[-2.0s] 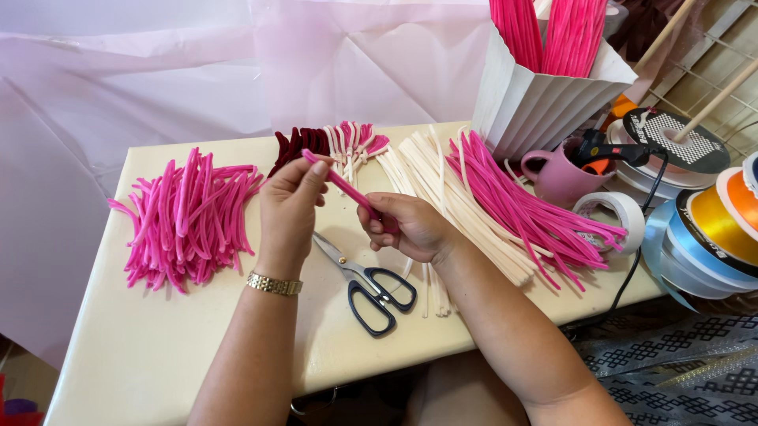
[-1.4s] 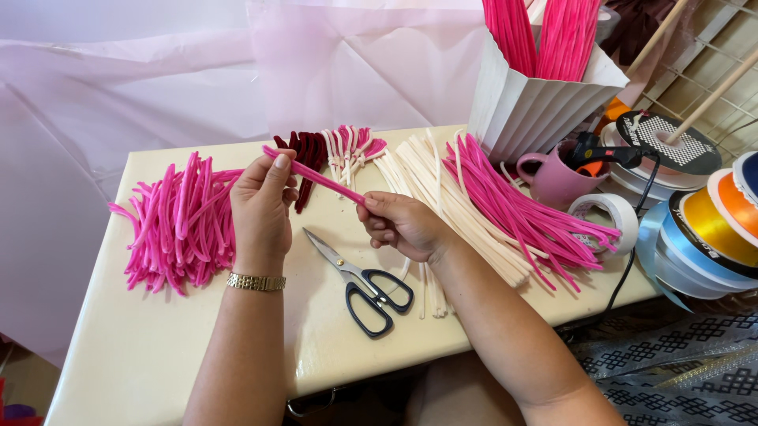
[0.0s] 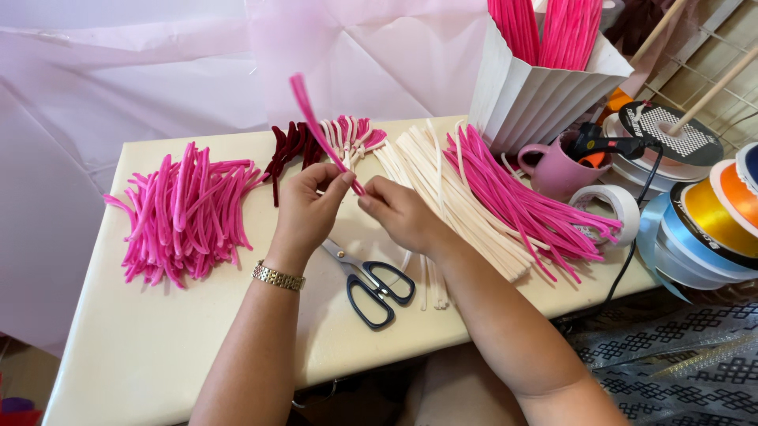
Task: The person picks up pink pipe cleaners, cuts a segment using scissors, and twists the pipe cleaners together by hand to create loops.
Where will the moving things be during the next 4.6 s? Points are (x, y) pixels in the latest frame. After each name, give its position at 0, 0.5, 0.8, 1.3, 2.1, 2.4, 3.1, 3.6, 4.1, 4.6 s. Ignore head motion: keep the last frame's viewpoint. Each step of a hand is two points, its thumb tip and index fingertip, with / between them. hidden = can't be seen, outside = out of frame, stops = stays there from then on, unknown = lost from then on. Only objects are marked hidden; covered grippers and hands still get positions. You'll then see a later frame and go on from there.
black-handled scissors: (359, 271) (355, 270) (389, 273) (419, 327) (411, 362) (408, 357) (401, 354) (415, 351) (390, 298) (374, 279)
pink pipe cleaner: (322, 140) (311, 131) (281, 129) (312, 210) (329, 253) (331, 250) (331, 248) (307, 227) (261, 210) (270, 200)
left hand: (351, 173)/(350, 178) (338, 173)/(339, 177) (321, 164)/(315, 187) (333, 233)/(338, 237) (350, 268)/(354, 275) (352, 266)/(354, 271) (351, 266)/(356, 272) (326, 249)/(328, 249) (296, 228)/(283, 221) (293, 228)/(289, 224)
right hand: (360, 201)/(365, 206) (370, 292)/(385, 280) (404, 320)/(403, 300) (416, 365)/(429, 371) (406, 391)/(422, 403) (404, 388)/(420, 400) (395, 385)/(409, 396) (410, 388)/(420, 396) (406, 331)/(423, 322) (395, 273)/(401, 260)

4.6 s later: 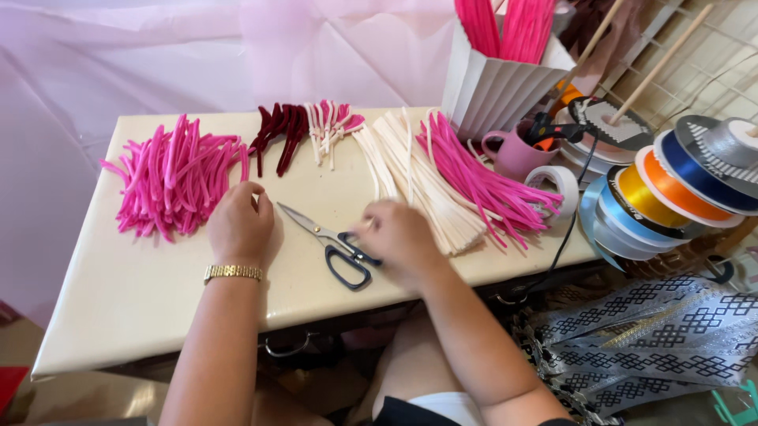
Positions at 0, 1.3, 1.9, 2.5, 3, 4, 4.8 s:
pink pipe cleaner: hidden hidden hidden hidden (374, 193) (320, 148) (343, 188)
left hand: (266, 199)/(263, 195) (265, 196)/(264, 191) (264, 195)/(264, 192) (272, 199)/(272, 196) (323, 163)/(336, 159) (262, 132)/(273, 127) (326, 149)/(329, 140)
right hand: (353, 236)/(360, 226) (406, 199)/(405, 190) (405, 194)/(403, 186) (477, 174)/(479, 176) (370, 194)/(369, 189) (371, 115)/(370, 105) (331, 150)/(335, 134)

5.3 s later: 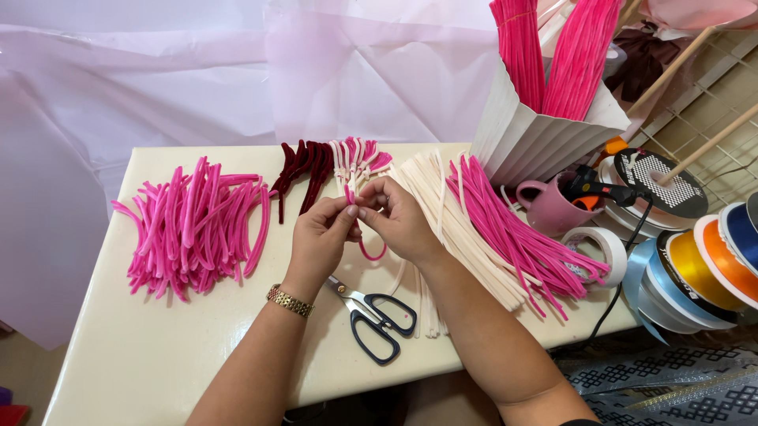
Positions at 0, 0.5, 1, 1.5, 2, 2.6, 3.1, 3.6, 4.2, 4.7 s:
pink pipe cleaner: (368, 246) (366, 244) (366, 241) (364, 241) (362, 240) (357, 237) (352, 227) (337, 219) (321, 214) (314, 210)
left hand: (352, 206)/(357, 197) (348, 204)/(353, 195) (351, 204)/(356, 195) (343, 200)/(353, 198) (344, 201)/(353, 201) (342, 194)/(348, 196) (333, 189)/(339, 192) (314, 185)/(323, 187) (296, 180)/(306, 181) (285, 175)/(296, 176)
right hand: (355, 210)/(360, 195) (364, 204)/(372, 189) (362, 204)/(370, 190) (355, 206)/(365, 194) (355, 206)/(365, 193) (350, 208)/(345, 210) (349, 211)/(341, 231) (345, 220)/(334, 240) (339, 236)/(331, 248) (342, 248)/(330, 248)

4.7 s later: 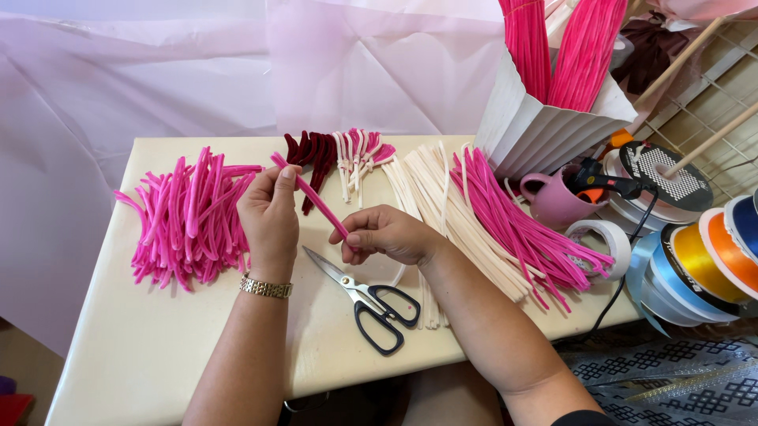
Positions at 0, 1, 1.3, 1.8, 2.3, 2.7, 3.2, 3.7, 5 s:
black-handled scissors: (359, 292) (359, 295) (363, 292) (407, 296) (399, 290) (398, 289) stops
pink pipe cleaner: (317, 201) (314, 176) (319, 175) (307, 169) (314, 171) stops
left hand: (289, 166)/(299, 167) (334, 196)/(326, 216) (336, 196)/(328, 215) (331, 188)/(329, 206) (338, 191)/(334, 208) (339, 192)/(338, 206) (338, 191)/(338, 202) (335, 187)/(332, 204) (338, 189)/(338, 202)
right hand: (345, 239)/(334, 239) (379, 318)/(394, 303) (377, 310)/(388, 301) (404, 345)/(421, 314) (394, 328)/(412, 307) (390, 325)/(412, 309) (390, 321)/(412, 312) (388, 322)/(409, 311) (394, 309)/(412, 309)

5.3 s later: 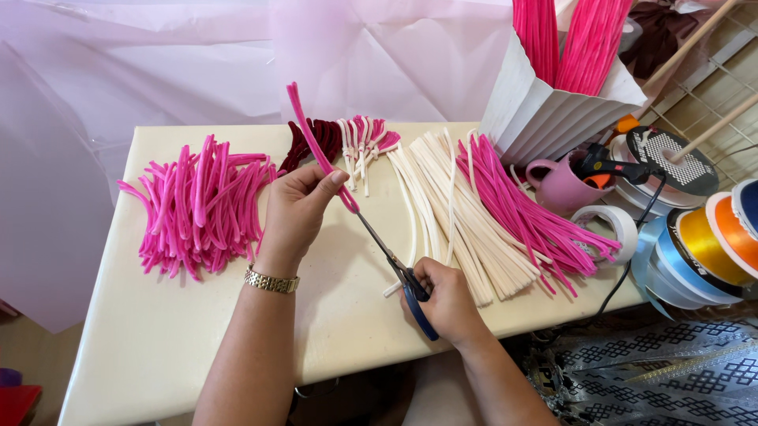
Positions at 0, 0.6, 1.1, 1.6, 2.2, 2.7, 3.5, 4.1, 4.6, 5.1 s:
black-handled scissors: (400, 270) (397, 257) (371, 273) (360, 272) (368, 279) stops
pink pipe cleaner: (317, 151) (279, 160) (253, 180) hidden hidden hidden hidden hidden hidden hidden
pink pipe cleaner: hidden hidden hidden hidden hidden (541, 233) (378, 226) (383, 223) (414, 263) (402, 252)
left hand: (341, 171)/(342, 181) (293, 186)/(286, 195) (256, 217)/(244, 218) (301, 222)/(287, 223) (302, 214)/(291, 214) (344, 216)/(336, 212) (364, 190)/(367, 193) (317, 168)/(331, 165) (360, 192)/(370, 187) (401, 221)/(410, 215)
right hand: (399, 293)/(414, 292) (395, 283)/(407, 279) (388, 299)/(397, 291) (373, 294)/(384, 277) (528, 237)/(532, 241) (583, 254)/(578, 258) (421, 266)/(423, 265) (485, 281)/(485, 267) (480, 229)/(475, 222) (415, 221)/(425, 202)

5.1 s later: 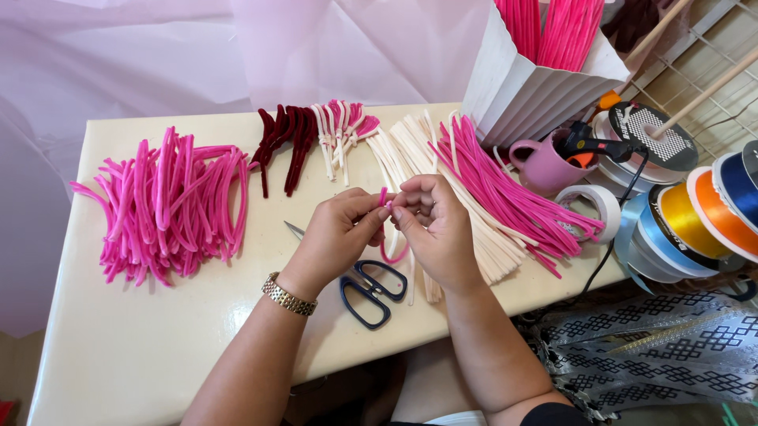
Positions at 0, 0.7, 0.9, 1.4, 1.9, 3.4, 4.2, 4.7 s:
pink pipe cleaner: (385, 240) (387, 228) (385, 232) (381, 233) (384, 234) (369, 218) (363, 215) (361, 215)
left hand: (382, 208)/(391, 202) (372, 192)/(382, 190) (374, 192)/(383, 186) (377, 194)/(383, 186) (383, 199)/(389, 191) (351, 179)/(362, 181) (346, 182)/(355, 183) (345, 182)/(354, 183)
right hand: (397, 207)/(406, 188) (387, 207)/(381, 204) (385, 211)/(383, 208) (389, 215)/(391, 221) (390, 218)/(393, 225) (404, 256)/(396, 269) (393, 260)/(390, 261) (391, 259)/(391, 260)

